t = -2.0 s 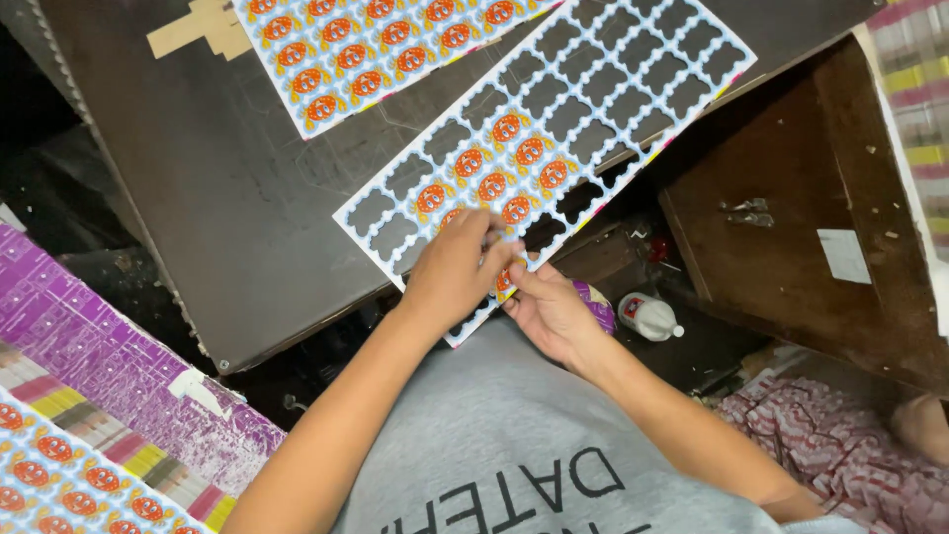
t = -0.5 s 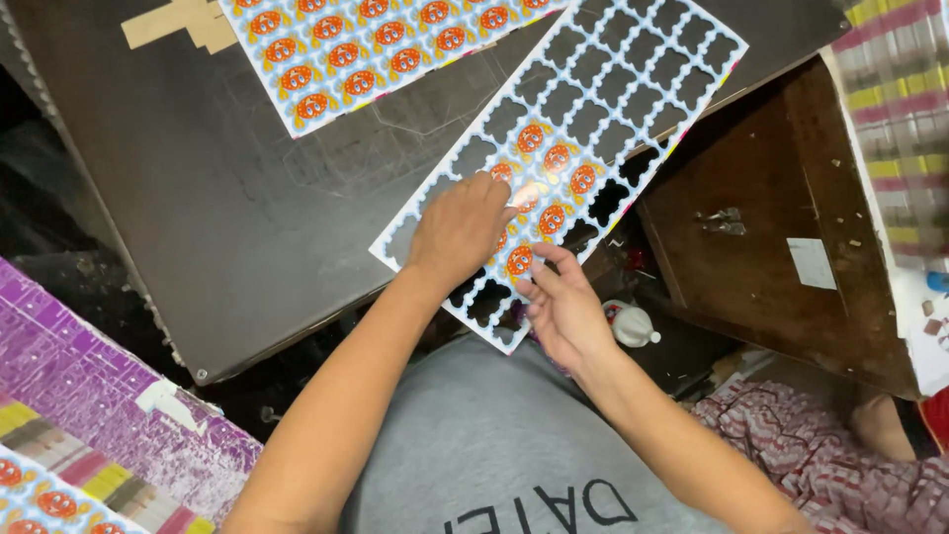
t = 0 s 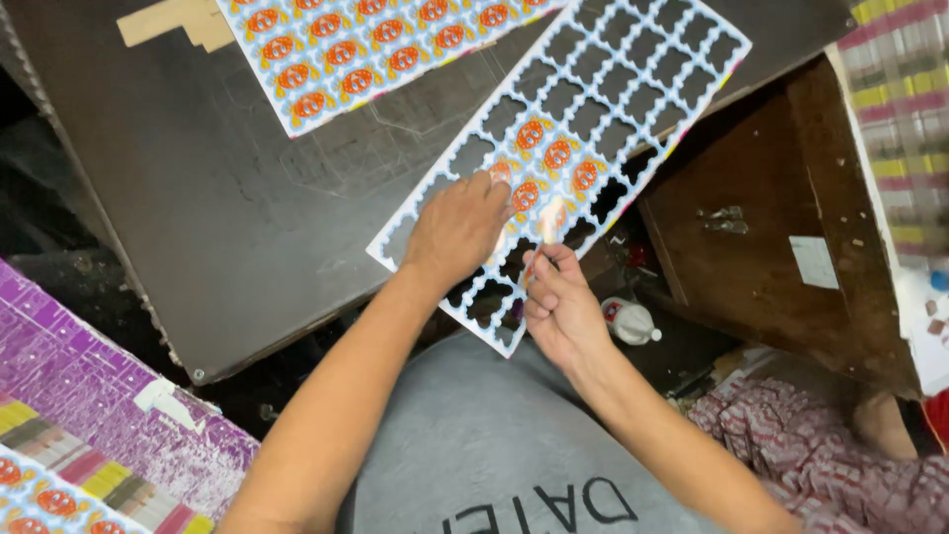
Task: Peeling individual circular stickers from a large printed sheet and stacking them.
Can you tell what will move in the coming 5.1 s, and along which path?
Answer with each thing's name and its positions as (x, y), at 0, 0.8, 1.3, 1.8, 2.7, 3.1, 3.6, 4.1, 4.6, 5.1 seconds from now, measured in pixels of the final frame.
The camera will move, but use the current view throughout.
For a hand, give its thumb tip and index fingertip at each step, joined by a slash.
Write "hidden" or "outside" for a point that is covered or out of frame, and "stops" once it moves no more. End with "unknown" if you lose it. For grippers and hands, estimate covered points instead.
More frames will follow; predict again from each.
punched white and blue sticker sheet: (560, 151) (578, 150) (567, 153) (568, 155) (571, 152) (572, 158) (575, 150) stops
stack of orange candy stickers: hidden (472, 225) (453, 213) (465, 214) (502, 215) (498, 215) (499, 240) (441, 215) (478, 186) hidden
left hand: (513, 213)/(496, 205) (474, 197)/(477, 200) (432, 156)/(463, 180) (466, 157)/(477, 177) (503, 222)/(513, 200) (516, 213)/(510, 205) (506, 225)/(505, 227) (441, 178)/(450, 158) (507, 183)/(494, 189) (503, 204)/(500, 190)
right hand: (545, 262)/(551, 253) (558, 277)/(554, 265) (556, 300)/(546, 281) (561, 307)/(549, 293) (522, 255)/(524, 242) (533, 256)/(538, 249) (535, 255)/(533, 249) (537, 278)/(538, 265) (535, 278)/(536, 264) (549, 285)/(546, 269)

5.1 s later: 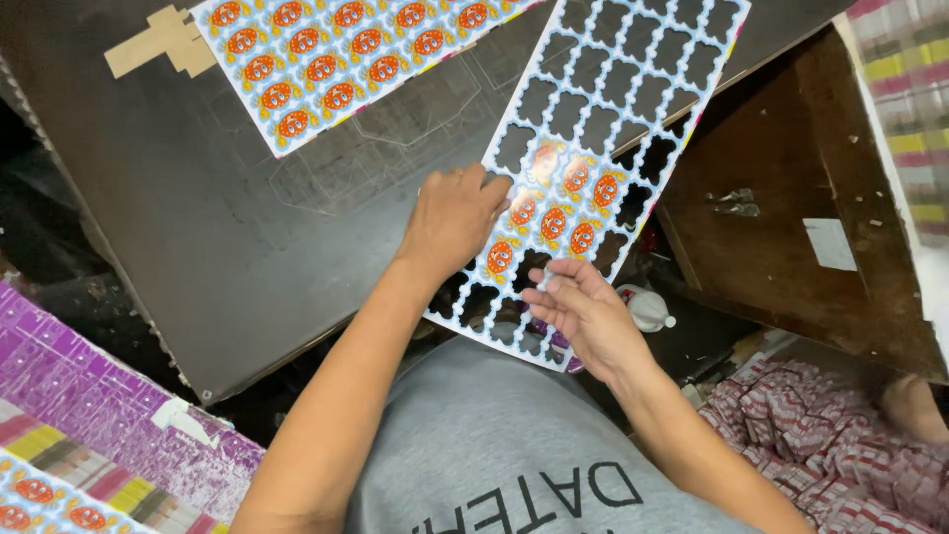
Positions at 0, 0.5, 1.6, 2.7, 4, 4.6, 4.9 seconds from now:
punched white and blue sticker sheet: (581, 148) (584, 154) (593, 154) (582, 150) (577, 164) (585, 168) (583, 170)
stack of orange candy stickers: hidden hidden (480, 222) hidden (557, 233) (497, 188) (499, 194)
left hand: (506, 204)/(502, 190) (508, 208)/(522, 182) (484, 204)/(484, 206) (545, 167)/(542, 153) (571, 237)/(561, 230) (502, 146)/(513, 147) (508, 127)/(512, 134)
right hand: (554, 285)/(551, 267) (514, 257)/(512, 244) (526, 259)/(528, 245) (516, 291)/(507, 266) (582, 244)/(586, 235) (591, 259)/(595, 242) (589, 258)/(592, 242)

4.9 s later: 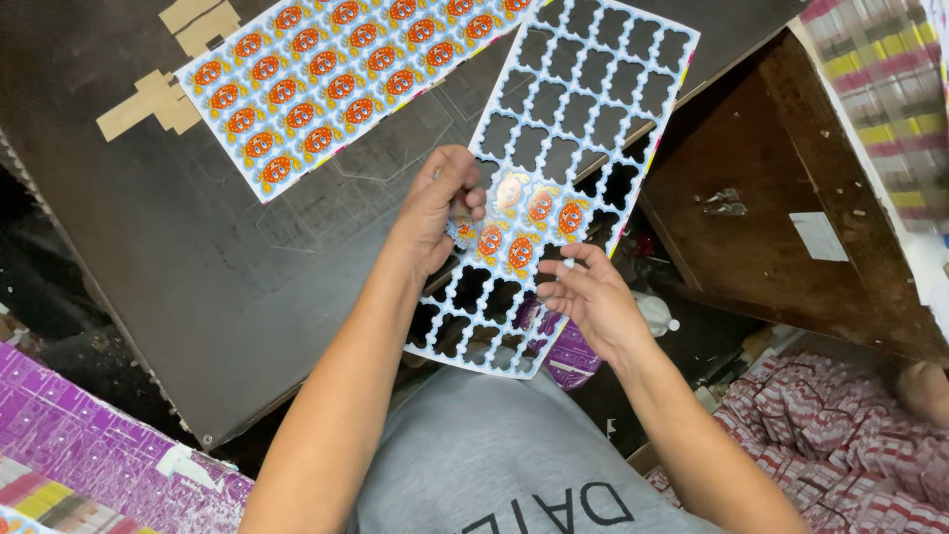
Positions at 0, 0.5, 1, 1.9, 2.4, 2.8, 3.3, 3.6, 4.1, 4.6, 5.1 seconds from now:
stack of orange candy stickers: (464, 220) hidden hidden (510, 241) (476, 228) (466, 194) hidden hidden hidden (551, 216) (523, 210)
left hand: (462, 155)/(469, 161) (502, 211)/(515, 195) (504, 213)/(512, 199) (530, 241)/(516, 231) (483, 199)/(484, 194) (451, 131)/(483, 143) (530, 183)/(537, 162) (537, 189)/(536, 166) (523, 192)/(527, 181) (568, 213)/(552, 205) (527, 185)/(532, 190)
right hand: (564, 268)/(565, 251) (566, 309)/(575, 284) (539, 255)/(548, 248) (540, 252)/(545, 240) (538, 254)/(544, 241) (536, 259)/(544, 244) (544, 280)/(542, 259) (573, 240)/(575, 226) (581, 225)/(589, 221) (578, 223)/(577, 216) (589, 228)/(586, 219)

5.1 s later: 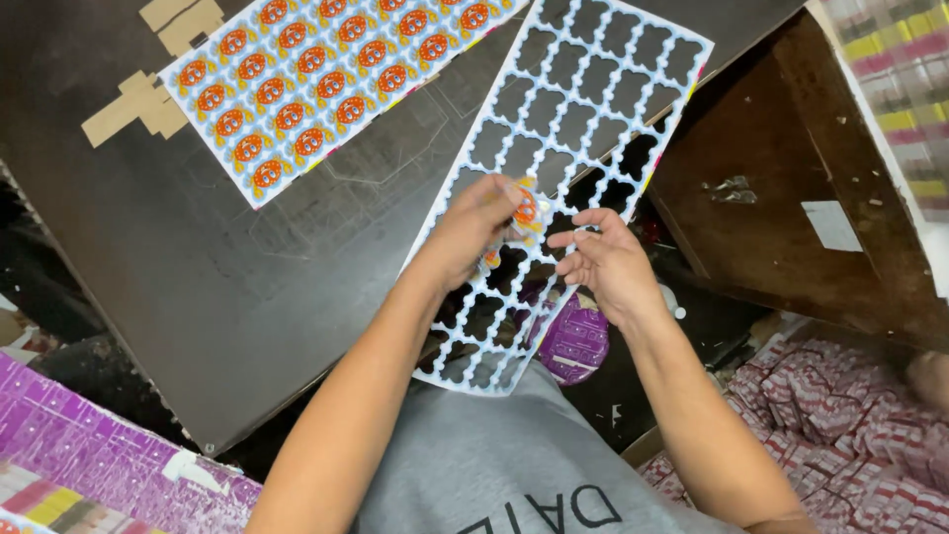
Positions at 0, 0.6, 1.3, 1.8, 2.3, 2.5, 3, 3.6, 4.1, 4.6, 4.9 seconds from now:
stack of orange candy stickers: (512, 217) (514, 214) (517, 211) (520, 213) (524, 215) (515, 216) (458, 202) (453, 214) (479, 181) (468, 186) (457, 210)
left hand: (516, 191)/(521, 195) (489, 140)/(497, 155) (504, 207)/(520, 183) (500, 205)/(512, 185) (544, 216)/(532, 210) (522, 202)/(526, 198) (452, 169)/(464, 156) (467, 165)/(461, 178) (503, 179)/(495, 171) (475, 191)/(468, 165) (468, 214)/(442, 206)
right hand: (580, 232)/(578, 223) (581, 239)/(578, 226) (547, 226)/(549, 222) (559, 221)/(567, 208) (556, 212)/(562, 206) (563, 213)/(566, 206) (559, 223)/(568, 205) (557, 243)/(566, 222) (547, 263)/(561, 232) (541, 260)/(570, 219) (535, 260)/(563, 213)

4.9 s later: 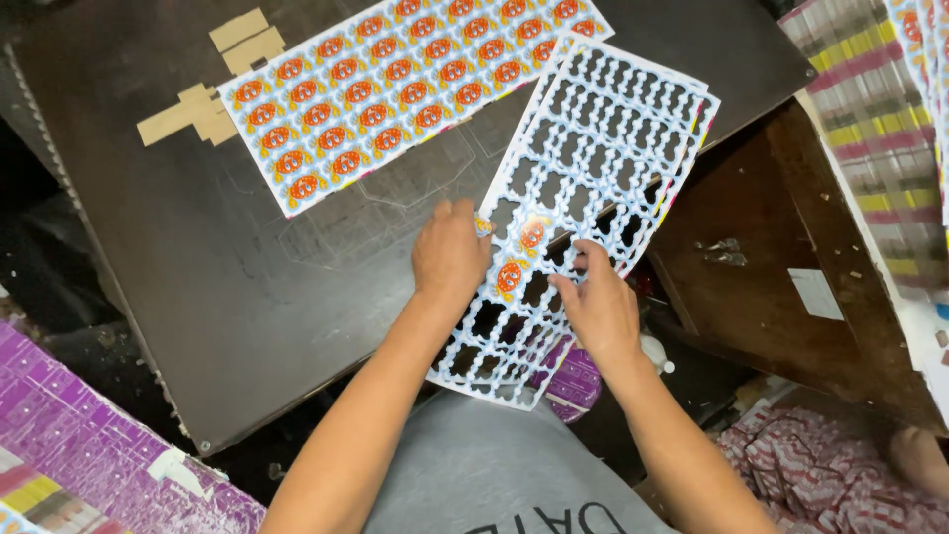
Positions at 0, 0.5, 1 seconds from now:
right hand: (551, 281)/(582, 240) (551, 269)/(566, 246) (551, 274)/(557, 250)

